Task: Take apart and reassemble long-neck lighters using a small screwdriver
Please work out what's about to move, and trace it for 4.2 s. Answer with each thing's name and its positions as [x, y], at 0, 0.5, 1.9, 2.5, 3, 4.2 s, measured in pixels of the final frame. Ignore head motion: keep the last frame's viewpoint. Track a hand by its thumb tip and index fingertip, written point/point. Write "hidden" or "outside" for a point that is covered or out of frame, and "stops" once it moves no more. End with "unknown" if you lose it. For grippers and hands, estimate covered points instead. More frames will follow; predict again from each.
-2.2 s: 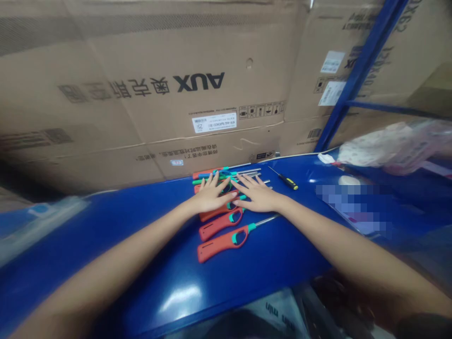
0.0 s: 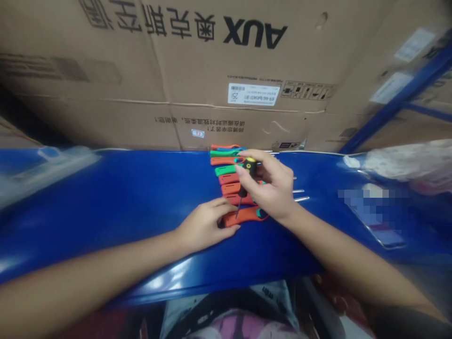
black and yellow screwdriver: [246, 178] [226, 195] [227, 191] stops
left hand: [237, 226]/[239, 215] [236, 226]/[239, 217] [233, 225]/[234, 224] [233, 224]/[230, 222] stops
right hand: [237, 170]/[237, 156] [233, 186]/[233, 172] [234, 192]/[231, 178] [232, 193]/[231, 179] [237, 188]/[233, 186] [229, 197]/[226, 177]

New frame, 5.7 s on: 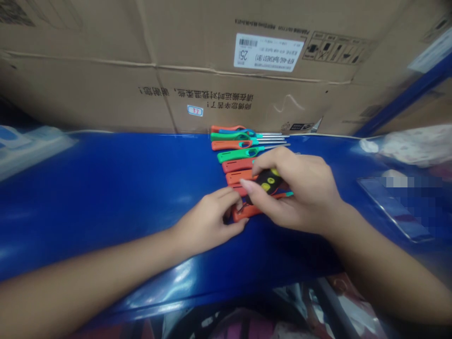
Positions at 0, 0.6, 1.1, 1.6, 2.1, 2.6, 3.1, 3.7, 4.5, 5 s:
black and yellow screwdriver: [261, 186] [257, 184] [257, 182] [261, 181] [260, 181] [260, 183] [263, 180] [261, 179] stops
right hand: [250, 183]/[248, 174] [246, 193]/[245, 169] [251, 187]/[242, 164] [249, 182]/[246, 163] [248, 183]/[249, 167] [252, 190]/[244, 166] [250, 181]/[251, 170] [250, 187]/[247, 163] [250, 184]/[247, 158] [250, 186]/[247, 165]

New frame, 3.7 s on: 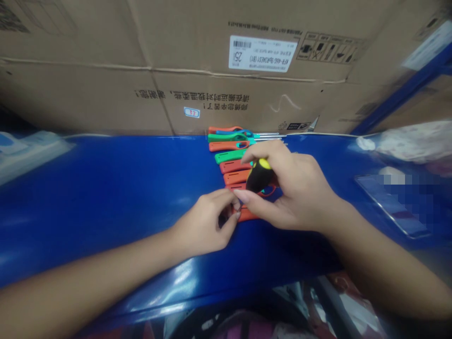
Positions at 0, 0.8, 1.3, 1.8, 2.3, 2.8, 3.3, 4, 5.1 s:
black and yellow screwdriver: [256, 180] [255, 177] [255, 178] [274, 169] [259, 197] [257, 206] [255, 206] [253, 210] [253, 211]
left hand: [234, 217]/[238, 217] [237, 215]/[239, 214] [237, 214]/[238, 215] [236, 214]/[238, 215] [239, 210]/[239, 213] [242, 214]/[233, 214] [240, 212]/[230, 213] [234, 215]/[229, 215] [218, 172]/[205, 180]
right hand: [246, 188]/[242, 164] [245, 185]/[242, 159] [246, 186]/[242, 166] [261, 159]/[267, 158] [260, 201]/[259, 204] [248, 213]/[254, 212] [249, 212]/[252, 212] [250, 215]/[249, 212] [250, 216]/[250, 214]

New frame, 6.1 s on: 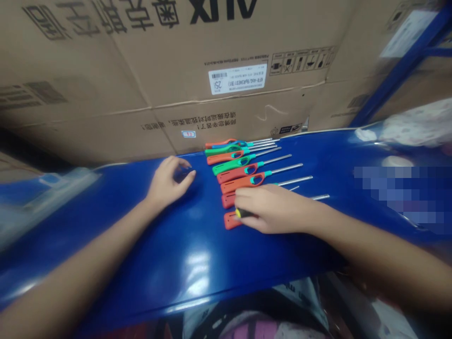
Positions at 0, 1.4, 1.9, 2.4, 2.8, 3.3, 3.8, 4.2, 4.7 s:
black and yellow screwdriver: [246, 213] [240, 176] [217, 173] [219, 177] [219, 172] [221, 172] [227, 172] [229, 172] [225, 173]
left hand: [193, 174]/[189, 170] [230, 210]/[234, 203] [228, 207]/[228, 203] [230, 208]/[233, 201] stops
right hand: [239, 218]/[242, 216] [223, 177]/[232, 175] [216, 173]/[218, 170] [202, 173]/[214, 166] [214, 169]/[213, 157] [216, 172]/[210, 158] [216, 173]/[223, 165] [217, 176]/[225, 168] [219, 174]/[218, 162]

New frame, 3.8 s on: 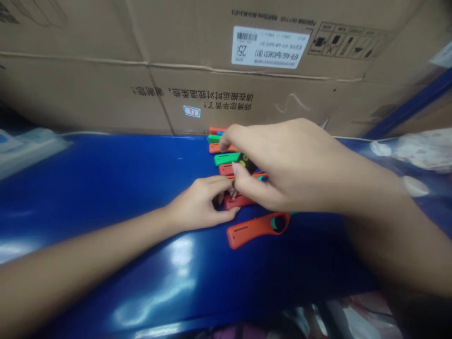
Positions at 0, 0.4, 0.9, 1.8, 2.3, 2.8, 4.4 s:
right hand: [232, 166]/[239, 157] [234, 171]/[241, 160] [238, 169]/[234, 151] [234, 174]/[230, 157] [237, 170]/[234, 155] [228, 167]/[226, 137] [234, 171]/[229, 151]

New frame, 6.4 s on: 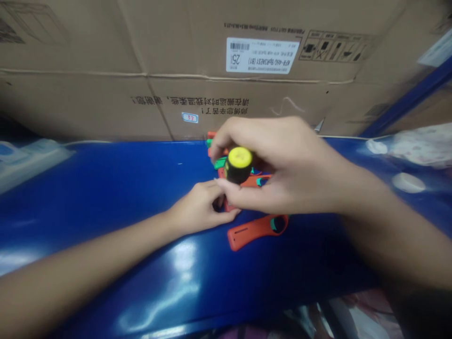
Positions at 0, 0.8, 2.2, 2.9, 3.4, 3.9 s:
black and yellow screwdriver: [238, 168] [251, 196] [250, 197] [249, 197] [248, 196] [244, 134]
left hand: [236, 211]/[232, 203] [232, 202]/[229, 202] [182, 163]/[178, 162] [183, 154]/[179, 155] [185, 154]/[181, 157] [226, 190]/[234, 177]
right hand: [228, 174]/[221, 161] [257, 205]/[263, 207] [262, 206]/[262, 211] [262, 206]/[262, 209] [263, 206]/[262, 210] [226, 128]/[224, 105]

